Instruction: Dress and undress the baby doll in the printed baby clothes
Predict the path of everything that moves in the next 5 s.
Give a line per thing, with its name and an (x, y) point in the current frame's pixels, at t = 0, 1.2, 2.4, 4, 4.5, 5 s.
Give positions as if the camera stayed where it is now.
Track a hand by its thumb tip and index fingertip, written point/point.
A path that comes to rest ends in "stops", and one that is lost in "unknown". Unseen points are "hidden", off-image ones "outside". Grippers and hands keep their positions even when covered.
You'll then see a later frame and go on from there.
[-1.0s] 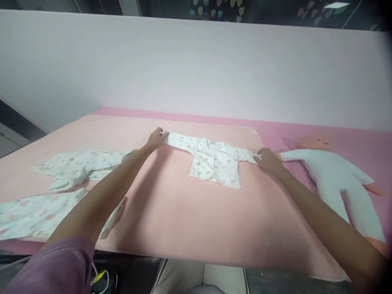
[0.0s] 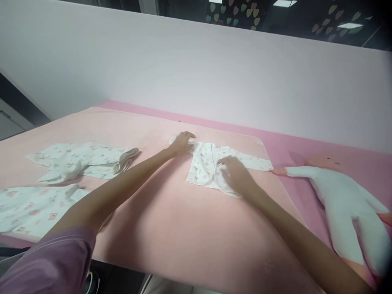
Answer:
white baby shirt with pink print: (213, 166) (222, 172) (223, 171) (215, 173) (218, 172) (221, 169)
left hand: (192, 146)/(194, 139) (196, 171)/(186, 176) (198, 193)/(205, 189) (209, 124)/(206, 127) (213, 147)/(205, 147) (216, 150)/(212, 148)
right hand: (228, 167)/(222, 163) (239, 186)/(248, 192) (231, 205)/(219, 191) (211, 138)/(215, 136) (231, 155)/(237, 154) (231, 155)/(237, 155)

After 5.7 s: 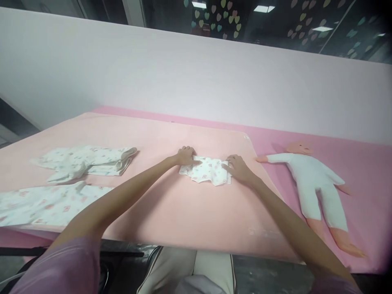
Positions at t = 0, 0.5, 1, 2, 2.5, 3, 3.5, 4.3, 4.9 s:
white baby shirt with pink print: (207, 170) (173, 177) (61, 202) stops
white baby shirt with green print: (73, 164) (73, 164) (73, 164) (107, 141) outside (233, 257) (214, 175) (210, 174) (211, 177)
left hand: (200, 163)/(196, 156) (155, 157)/(155, 156) (59, 174)/(25, 180) (126, 131)/(121, 129) (239, 250)/(225, 224) (185, 196)/(191, 203) (173, 147)/(171, 150) (181, 160)/(174, 156) (187, 184)/(182, 181)
right hand: (224, 165)/(225, 162) (191, 177)/(199, 163) (112, 181)/(126, 170) (155, 218)/(161, 198) (229, 262)/(222, 221) (280, 219)/(262, 202) (259, 165)/(259, 171) (236, 177)/(237, 174) (233, 193)/(235, 190)

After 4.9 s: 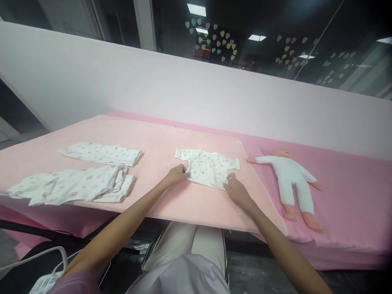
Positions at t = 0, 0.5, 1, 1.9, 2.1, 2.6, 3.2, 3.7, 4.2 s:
left hand: (189, 174)/(185, 173) (180, 149)/(172, 150) (180, 146)/(175, 146) (210, 153)/(206, 155) (209, 150)/(205, 153) (209, 153)/(206, 155) (228, 150)/(227, 151) (213, 149)/(211, 147) (206, 154)/(203, 154)
right hand: (226, 183)/(228, 181) (238, 165)/(242, 165) (232, 155)/(236, 159) (209, 177)/(211, 174) (210, 173)/(211, 175) (206, 176)/(210, 177) (251, 177)/(253, 182) (220, 169)/(221, 171) (202, 170)/(208, 173)

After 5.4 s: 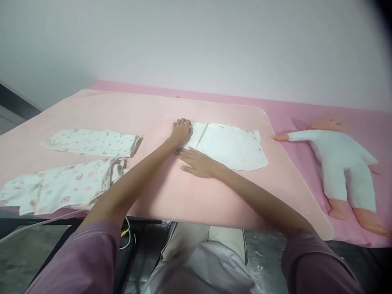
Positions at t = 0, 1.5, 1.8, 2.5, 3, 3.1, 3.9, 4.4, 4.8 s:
white baby shirt with green print: (217, 145) (212, 147) (212, 147) (212, 147) (205, 147) stops
baby doll: (339, 155) (352, 142) (298, 128) (232, 140) (236, 144) (234, 143) (235, 146) (234, 145) (233, 142)
left hand: (191, 128)/(191, 123) (298, 125)/(288, 122) (254, 109)/(246, 109) (203, 130)/(199, 124) unknown

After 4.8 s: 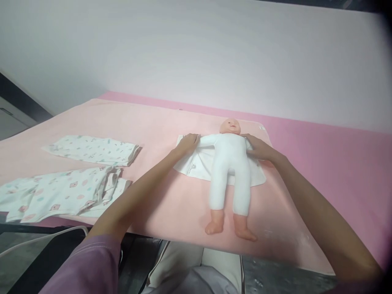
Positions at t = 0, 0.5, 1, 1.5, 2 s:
white baby shirt with green print: (205, 160) (232, 165) (189, 153) (192, 146) (191, 148)
baby doll: (231, 157) (210, 152) (214, 151) (215, 154) (213, 153)
left hand: (202, 134)/(200, 144) (203, 129)/(201, 139) (204, 131)/(204, 136) (252, 147)/(248, 146) (246, 143)/(237, 142)
right hand: (243, 152)/(237, 138) (230, 143)/(227, 132) (233, 157)/(227, 153) (233, 162)/(231, 159) (240, 150)/(243, 149)

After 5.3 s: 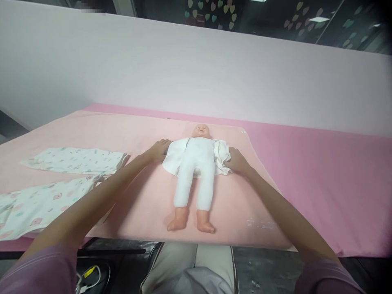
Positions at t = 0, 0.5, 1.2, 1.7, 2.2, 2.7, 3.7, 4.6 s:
white baby shirt with green print: (199, 156) (204, 154) (205, 155) (203, 147) (201, 150) (203, 155) stops
left hand: (173, 154)/(176, 146) (173, 148)/(178, 139) (174, 156)/(170, 159) (197, 165)/(198, 163) (184, 170)/(188, 166) (199, 137)/(201, 134) (180, 169)/(177, 168) (164, 155)/(162, 158)
right hand: (225, 162)/(227, 157) (233, 152)/(229, 144) (239, 165)/(238, 167) (209, 168)/(212, 169) (211, 170)/(211, 173) (211, 137)/(208, 134) (226, 174)/(230, 174) (247, 164)/(251, 168)

